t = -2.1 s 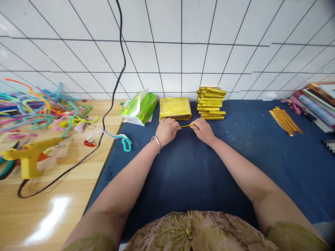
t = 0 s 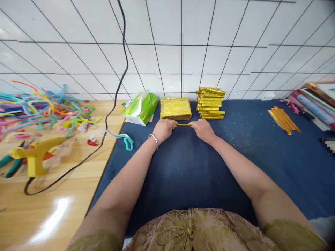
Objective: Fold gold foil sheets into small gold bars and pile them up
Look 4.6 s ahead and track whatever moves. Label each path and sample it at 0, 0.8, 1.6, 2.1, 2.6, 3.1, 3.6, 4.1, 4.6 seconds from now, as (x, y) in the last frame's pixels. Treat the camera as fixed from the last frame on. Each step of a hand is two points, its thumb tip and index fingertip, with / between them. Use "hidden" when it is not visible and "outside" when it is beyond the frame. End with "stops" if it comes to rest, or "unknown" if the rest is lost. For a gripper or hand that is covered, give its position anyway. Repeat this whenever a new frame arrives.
left hand: (175, 126)/(177, 125) (183, 129)/(184, 131) (175, 126)/(179, 125) (175, 126)/(178, 124) stops

